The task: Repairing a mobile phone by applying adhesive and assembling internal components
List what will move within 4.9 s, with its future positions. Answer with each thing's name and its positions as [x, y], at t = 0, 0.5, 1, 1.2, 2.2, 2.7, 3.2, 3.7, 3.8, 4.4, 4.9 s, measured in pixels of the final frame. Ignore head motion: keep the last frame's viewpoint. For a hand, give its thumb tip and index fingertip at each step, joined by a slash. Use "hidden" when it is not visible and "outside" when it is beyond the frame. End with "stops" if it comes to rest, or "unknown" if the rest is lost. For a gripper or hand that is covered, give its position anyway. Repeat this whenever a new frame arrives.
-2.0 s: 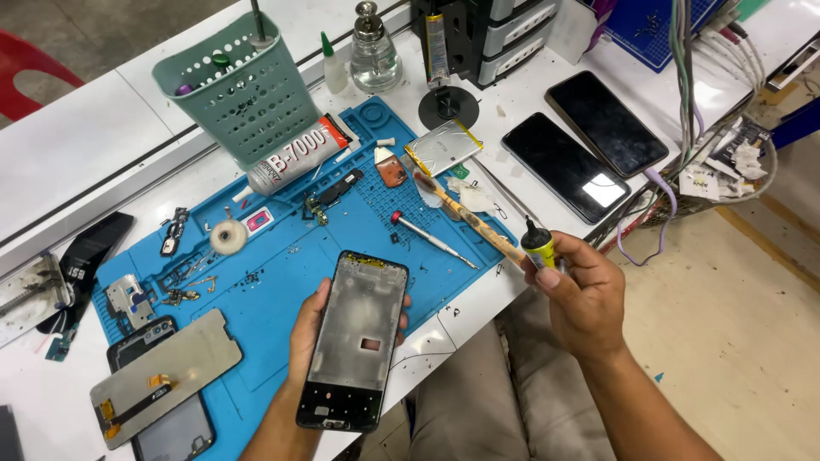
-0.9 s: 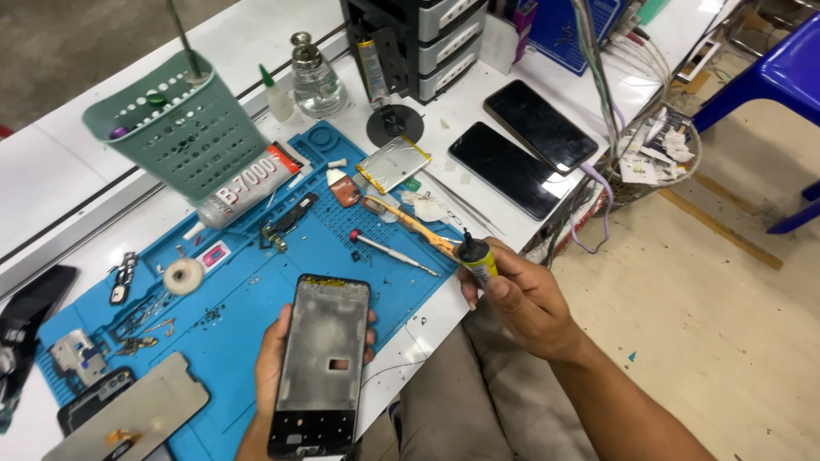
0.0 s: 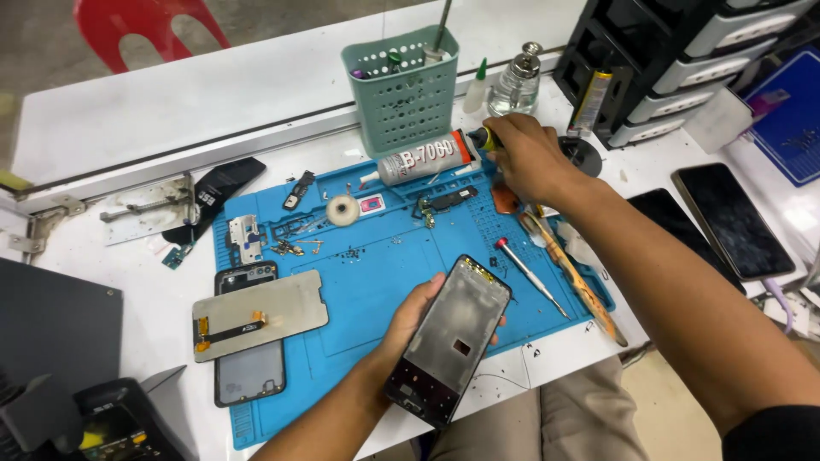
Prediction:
black phone mid-frame: [450, 341] [450, 340] [450, 334] [447, 343] [442, 345] [489, 356] [501, 274] [477, 290] [478, 290] [481, 298] [468, 304]
left hand: [442, 276]/[497, 297] [442, 273]/[499, 298] [445, 271]/[498, 297] [449, 274]/[496, 306] [451, 232]/[461, 231] [539, 282]/[542, 254] [483, 339]/[481, 266] [472, 327]/[470, 274] [472, 329]/[470, 271] [483, 334]/[484, 269] [459, 315]/[474, 265]
right hand: [495, 155]/[486, 123] [517, 157]/[518, 108] [535, 326]/[522, 244] [521, 345]/[478, 279] [469, 344]/[444, 341] [478, 353]/[455, 347] [510, 346]/[515, 211] [479, 360]/[486, 227] [476, 361]/[487, 227] [483, 387]/[494, 238] [615, 315]/[590, 218]

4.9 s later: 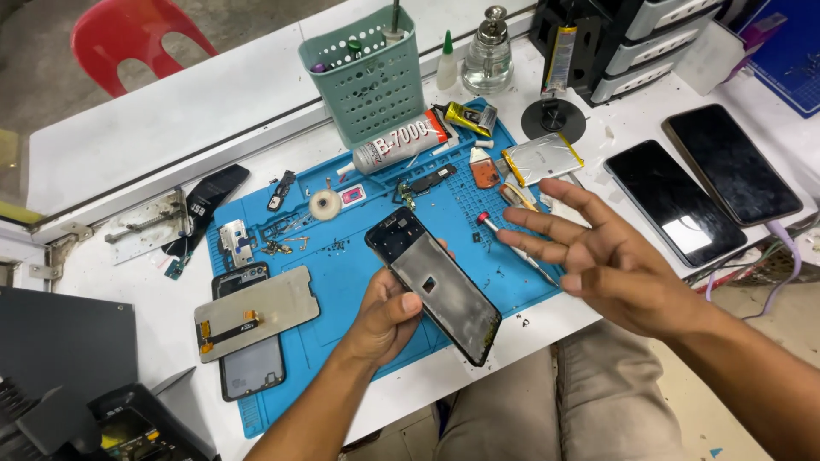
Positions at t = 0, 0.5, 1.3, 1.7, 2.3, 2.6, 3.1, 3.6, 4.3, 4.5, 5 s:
black phone mid-frame: [433, 286] [443, 292] [436, 266] [444, 268] [442, 263] [409, 257] [333, 235] [343, 238] [350, 247] stops
phone display panel with orange flex cable: [256, 314] [256, 314] [256, 314] [250, 313] [209, 328] outside [485, 312] [490, 314] [491, 266] [492, 268] [494, 261]
left hand: [419, 297]/[441, 246] [425, 298]/[450, 251] [421, 265]/[435, 253] [433, 269]/[442, 252] [425, 265]/[448, 239] [384, 257]/[417, 235] [298, 246]/[327, 215] [312, 246]/[342, 216] [319, 254]/[356, 216] stops
right hand: [570, 281]/[540, 186] [619, 253]/[603, 207] [301, 401]/[257, 368] [281, 333]/[236, 283] [226, 343]/[255, 310] outside [526, 370]/[507, 292] [532, 371]/[504, 284] [507, 302]/[459, 213] [515, 299]/[464, 231] [511, 309]/[487, 171]

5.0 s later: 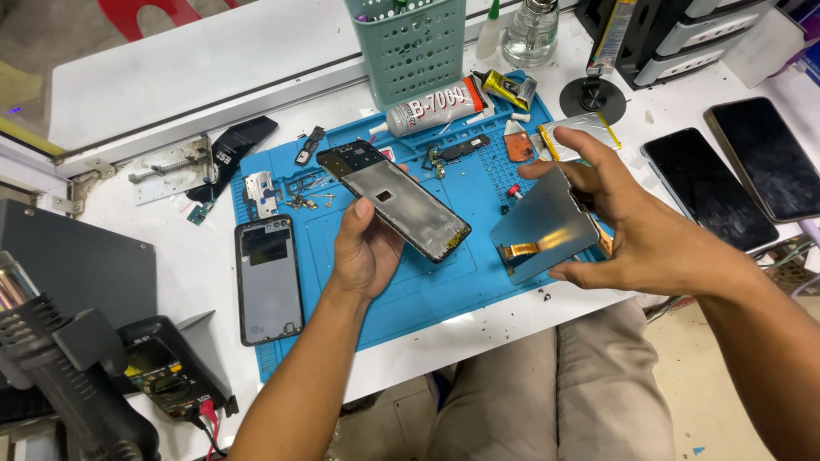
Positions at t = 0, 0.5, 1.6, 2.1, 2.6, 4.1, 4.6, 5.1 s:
black phone mid-frame: [395, 200] [397, 203] [431, 223] [441, 229] [441, 231] [444, 224] stops
phone display panel with orange flex cable: [545, 227] [549, 217] [553, 218] [487, 216] [473, 225] [455, 207] stops
left hand: [368, 204]/[400, 170] [370, 206]/[404, 174] [428, 248]/[435, 186] [448, 264]/[445, 194] [449, 266]/[446, 201] [447, 254]/[446, 186] [447, 254]/[444, 186] [448, 255]/[447, 193]
right hand: [559, 275]/[555, 130] [551, 280]/[517, 205] [538, 300]/[510, 227] [484, 288]/[472, 178] [486, 295]/[469, 190] [481, 274]/[482, 178] [483, 277]/[488, 176] [477, 282]/[486, 181]

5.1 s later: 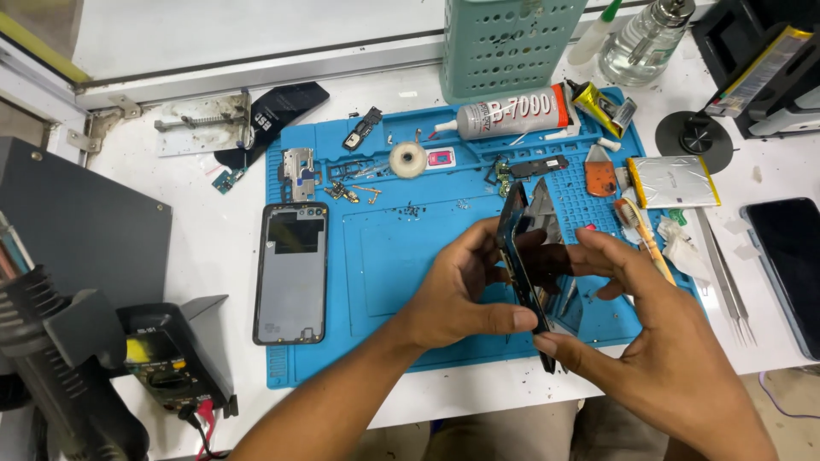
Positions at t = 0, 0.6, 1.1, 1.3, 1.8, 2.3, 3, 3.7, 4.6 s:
black phone mid-frame: [525, 273] [515, 258] [521, 271] [519, 276] [512, 266] [503, 250] [496, 261] [495, 252] [497, 247]
phone display panel with orange flex cable: [550, 265] [544, 252] [546, 262] [545, 269] [535, 261] [525, 262] [512, 253] [511, 243] [511, 246]
left hand: [528, 315]/[530, 233] [520, 301]/[523, 215] [526, 312]/[528, 221] [528, 317]/[533, 232] [523, 300]/[526, 223] [530, 284]/[530, 224] [504, 303]/[508, 225] [500, 289]/[505, 207] [503, 282]/[507, 205]
right hand: [545, 344]/[582, 228] [540, 332]/[574, 220] [541, 338]/[581, 226] [536, 346]/[576, 230] [534, 338]/[567, 227] [533, 334]/[562, 231] [516, 333]/[550, 228] [510, 320]/[543, 213] [508, 310]/[538, 214]

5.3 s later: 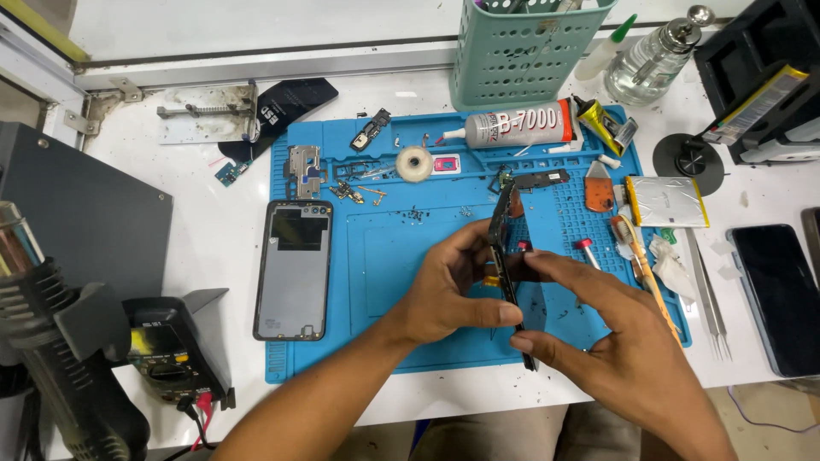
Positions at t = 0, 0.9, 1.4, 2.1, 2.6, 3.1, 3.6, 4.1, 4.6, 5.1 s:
black phone mid-frame: [509, 271] [494, 262] [467, 248] [469, 248] [478, 267] [468, 268] [505, 271] [480, 263] [473, 255] [466, 254]
phone display panel with orange flex cable: [521, 266] [508, 260] [494, 245] [489, 246] [508, 267] [508, 271] [528, 271] [485, 261] [480, 253] [474, 252]
left hand: [513, 312]/[519, 226] [506, 296]/[514, 236] [476, 277]/[475, 213] [478, 280]/[475, 219] [479, 293]/[488, 228] [474, 289]/[474, 225] [514, 301]/[510, 237] [473, 259]/[505, 224] [441, 229]/[490, 221] [439, 229]/[487, 225]
right hand: [520, 344]/[529, 260] [505, 337]/[518, 252] [521, 343]/[522, 284] [519, 321]/[516, 284] [537, 357]/[532, 286] [560, 382]/[551, 292] [543, 379]/[573, 257] [580, 307]/[576, 276] [529, 336]/[532, 309] [527, 308]/[515, 304]

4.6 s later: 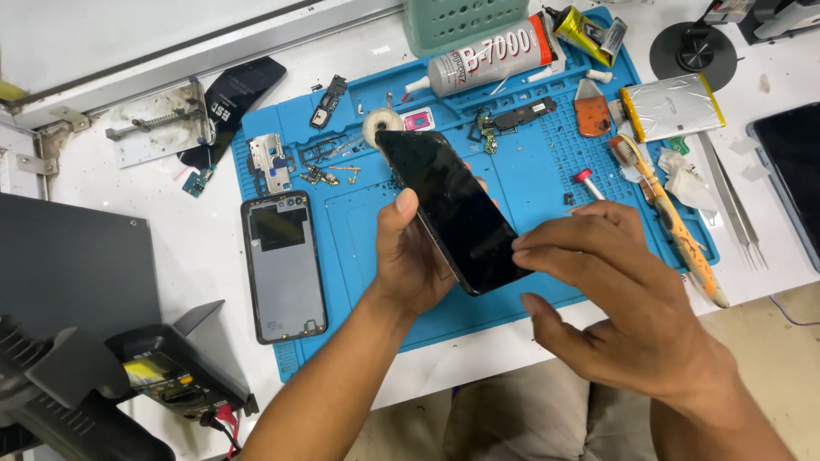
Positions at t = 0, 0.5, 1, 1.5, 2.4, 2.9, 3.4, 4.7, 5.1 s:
black phone mid-frame: [452, 214] [447, 214] [466, 227] [475, 245] [459, 238] [467, 245] [496, 246] [510, 241] [491, 221]
phone display panel with orange flex cable: [456, 211] [451, 211] [473, 223] [491, 243] [460, 238] [468, 246] [510, 243] [514, 242] [500, 219]
left hand: [411, 193]/[466, 173] [410, 194]/[465, 178] [467, 241]/[482, 190] [473, 281]/[501, 203] [407, 227]/[510, 197] [418, 244]/[517, 204] [490, 274]/[515, 204] [502, 274]/[512, 188] [491, 232]/[499, 179]
right hand: [523, 292]/[521, 262] [517, 260]/[502, 260] [525, 306]/[519, 260] [507, 316]/[511, 246] [448, 399]/[452, 325] [460, 395]/[471, 321] [511, 339]/[528, 263] [526, 329]/[555, 223] [488, 315]/[510, 233]

